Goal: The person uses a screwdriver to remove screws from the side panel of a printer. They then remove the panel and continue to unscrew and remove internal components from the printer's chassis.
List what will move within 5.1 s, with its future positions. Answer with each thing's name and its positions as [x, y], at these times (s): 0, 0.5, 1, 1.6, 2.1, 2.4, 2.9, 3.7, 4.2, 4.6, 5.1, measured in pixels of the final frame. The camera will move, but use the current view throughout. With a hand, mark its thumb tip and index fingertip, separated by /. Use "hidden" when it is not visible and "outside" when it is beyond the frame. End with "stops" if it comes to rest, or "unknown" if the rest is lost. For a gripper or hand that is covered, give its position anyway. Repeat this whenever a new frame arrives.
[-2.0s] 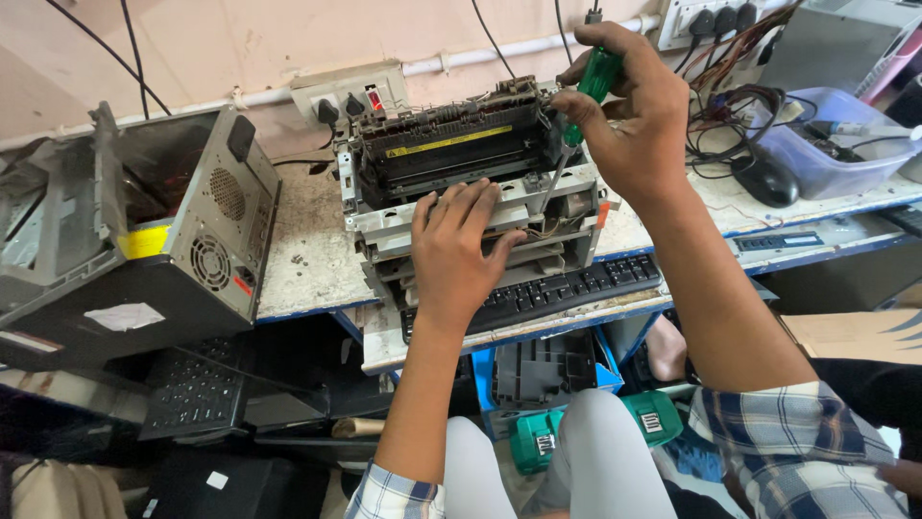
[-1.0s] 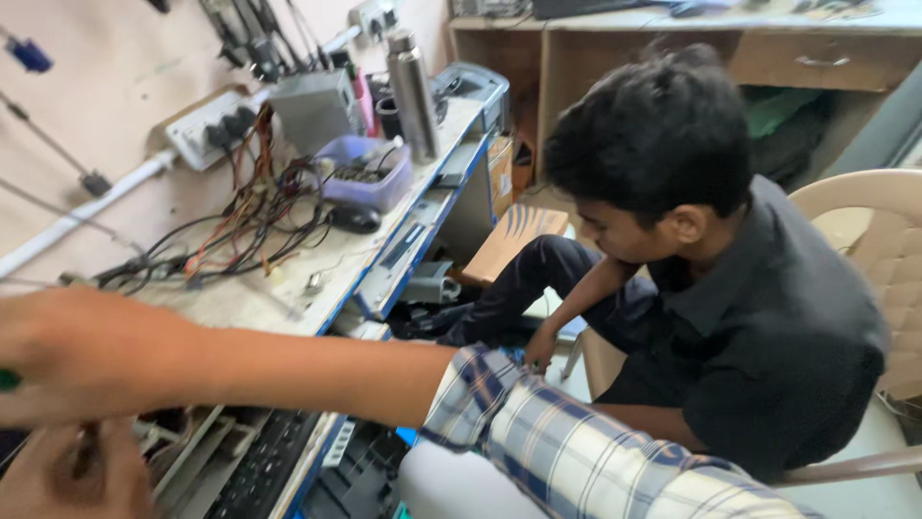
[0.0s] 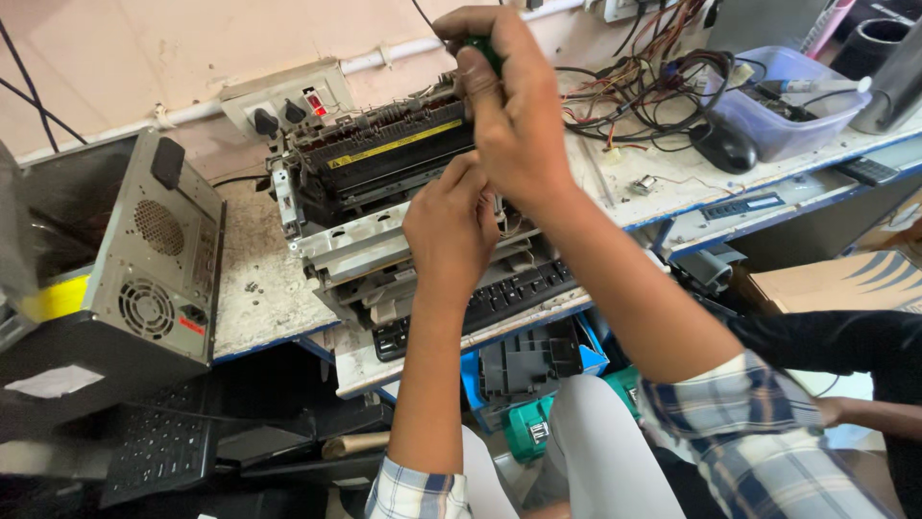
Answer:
green-handled screwdriver: [484, 61] [500, 109] [505, 131] [530, 111] [519, 124] [497, 111] [492, 101] [510, 110] [521, 116] [528, 53] [502, 53]
left hand: [489, 191]/[490, 176] [506, 186]/[504, 171] [508, 177]/[502, 169] [516, 184]/[514, 177] [521, 180]/[517, 174] [509, 189]/[509, 172] [503, 183]/[499, 172] [521, 185]/[505, 176] [517, 176]/[507, 169] [511, 184]/[506, 170] [508, 182]/[498, 171]
right hand: [463, 54]/[457, 44] [535, 5]/[513, 62] [544, 7]/[536, 73] [510, 55]/[526, 30] [524, 53]/[506, 42] [512, 28]/[485, 35] [521, 1]/[495, 59] [512, 4]/[489, 12] outside/[535, 44] outside/[487, 30] [485, 35]/[484, 53]

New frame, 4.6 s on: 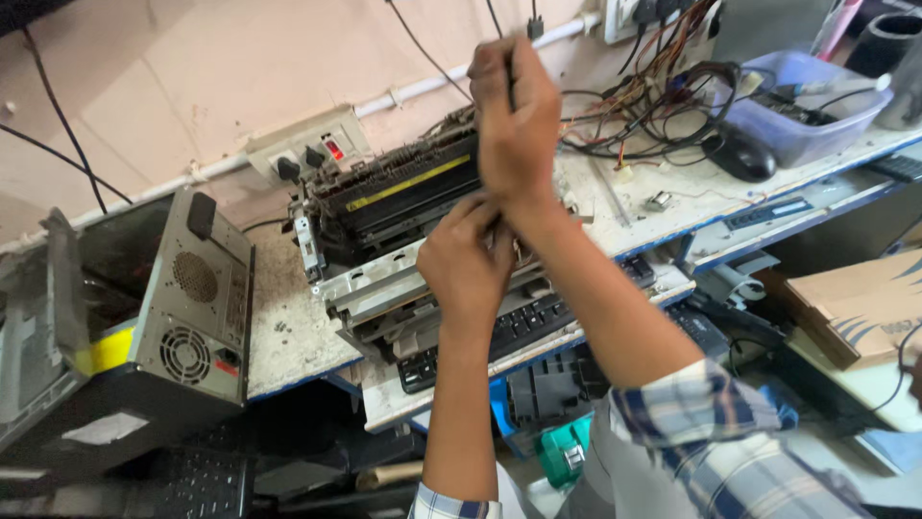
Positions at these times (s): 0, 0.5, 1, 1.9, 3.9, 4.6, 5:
green-handled screwdriver: [504, 101] [483, 102] [481, 152] [493, 121] hidden [483, 157] [437, 109]
left hand: [507, 217]/[500, 205] [504, 215]/[493, 205] [516, 210]/[496, 209] [506, 216]/[498, 205] [516, 204]/[495, 198] [499, 199]/[491, 186] [463, 214]/[452, 203]
right hand: [485, 49]/[466, 84] [464, 88]/[466, 102] [470, 57]/[471, 101] [511, 60]/[488, 68] unknown

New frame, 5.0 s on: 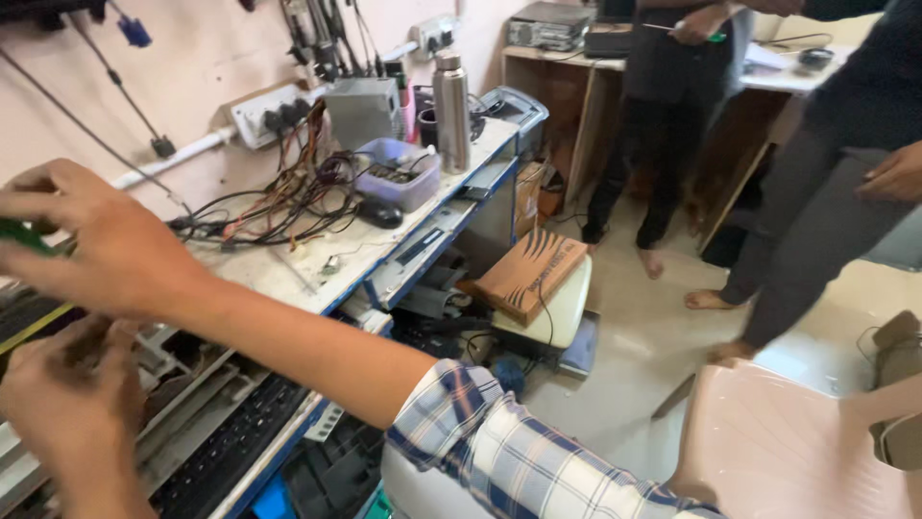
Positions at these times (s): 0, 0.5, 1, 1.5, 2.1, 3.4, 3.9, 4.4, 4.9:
green-handled screwdriver: [20, 235] [36, 231] [17, 245] [48, 253] [87, 262] [57, 240] outside outside outside
left hand: [133, 332]/[116, 326] [138, 327]/[119, 323] [128, 334]/[111, 329] [154, 317]/[125, 311] [176, 303]/[146, 301] outside outside outside outside
right hand: [4, 253]/outside [2, 240]/[2, 223] outside outside [23, 242]/[11, 207] [22, 165]/[23, 135] outside outside outside

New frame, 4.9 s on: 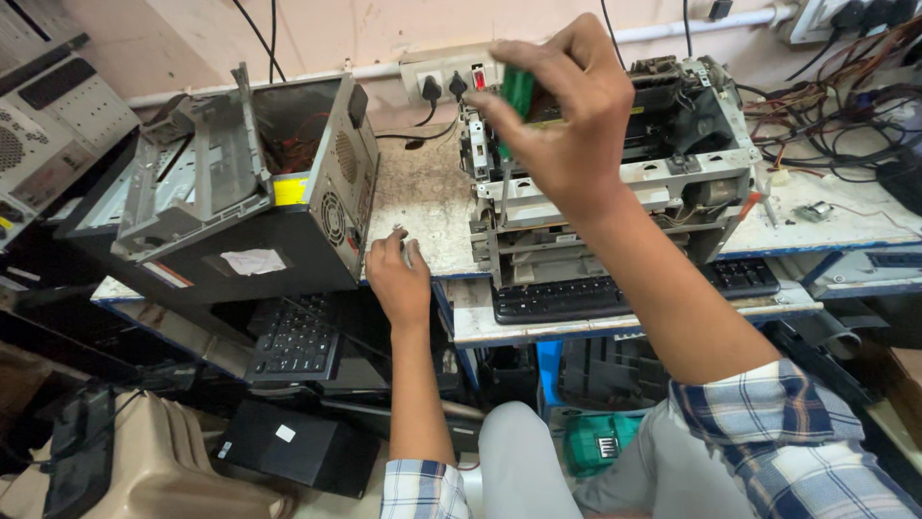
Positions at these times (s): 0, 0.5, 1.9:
green-handled screwdriver: [509, 137] [501, 132] [487, 138]
left hand: [413, 243]/[403, 231] [411, 240]/[404, 230] [500, 176]/[513, 191]
right hand: [470, 93]/[499, 46] [501, 41]/[495, 76] [458, 78]/[466, 72]

